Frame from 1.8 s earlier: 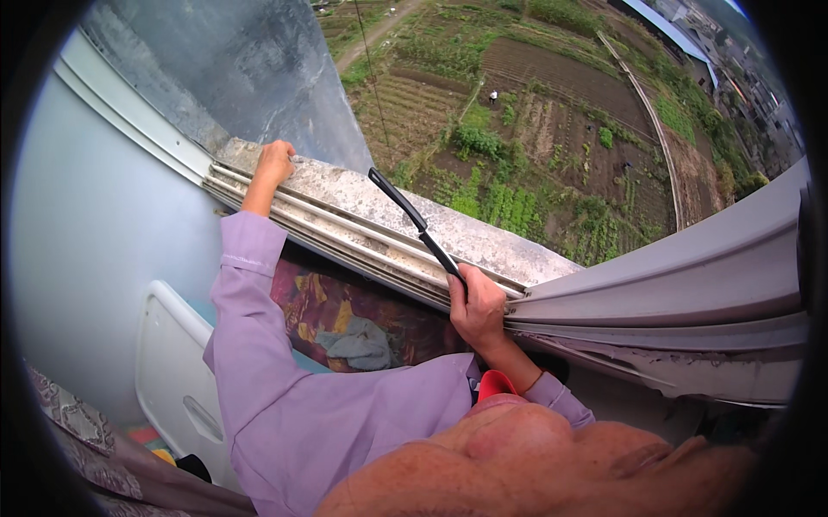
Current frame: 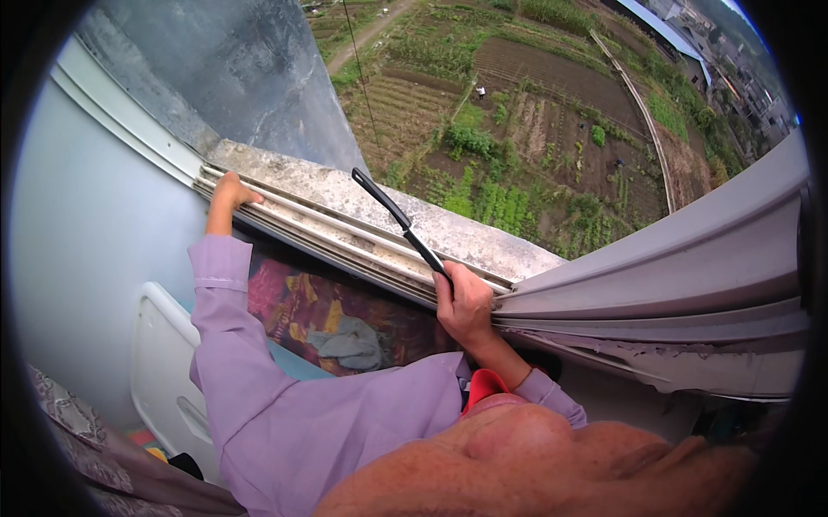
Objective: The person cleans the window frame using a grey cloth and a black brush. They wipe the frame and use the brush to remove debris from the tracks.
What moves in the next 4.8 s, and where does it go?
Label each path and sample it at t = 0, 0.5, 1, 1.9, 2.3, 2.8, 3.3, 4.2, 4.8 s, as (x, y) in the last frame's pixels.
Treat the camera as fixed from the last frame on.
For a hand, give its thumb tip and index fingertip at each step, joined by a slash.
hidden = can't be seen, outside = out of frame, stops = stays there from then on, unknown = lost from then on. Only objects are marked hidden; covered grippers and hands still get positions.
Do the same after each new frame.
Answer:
left hand: (260, 200)/(238, 197) (253, 198)/(234, 187) (251, 196)/(239, 186) (263, 164)/(258, 163) (255, 195)/(241, 195) (254, 197)/(238, 189) (246, 193)/(237, 188) (246, 165)/(244, 164) (261, 200)/(241, 193)

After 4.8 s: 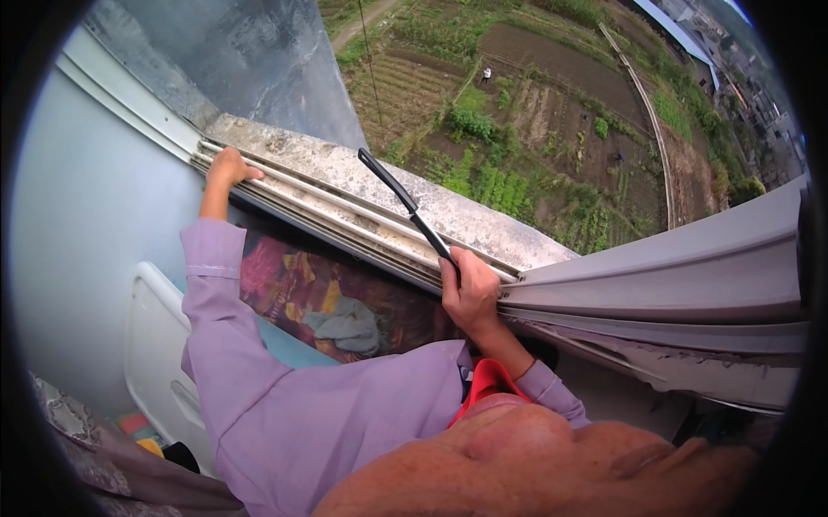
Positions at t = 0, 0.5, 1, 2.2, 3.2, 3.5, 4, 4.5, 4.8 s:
black crevice brush: (413, 213) (409, 213) (419, 214) (429, 220) (429, 224) stops
left hand: (260, 176)/(239, 169) (249, 172)/(230, 168) (239, 165)/(226, 155) (211, 151)/(200, 148) (206, 147)/(206, 148) (209, 146)/(207, 147) (209, 141)/(206, 141) (210, 136)/(207, 132) (209, 143)/(200, 138)

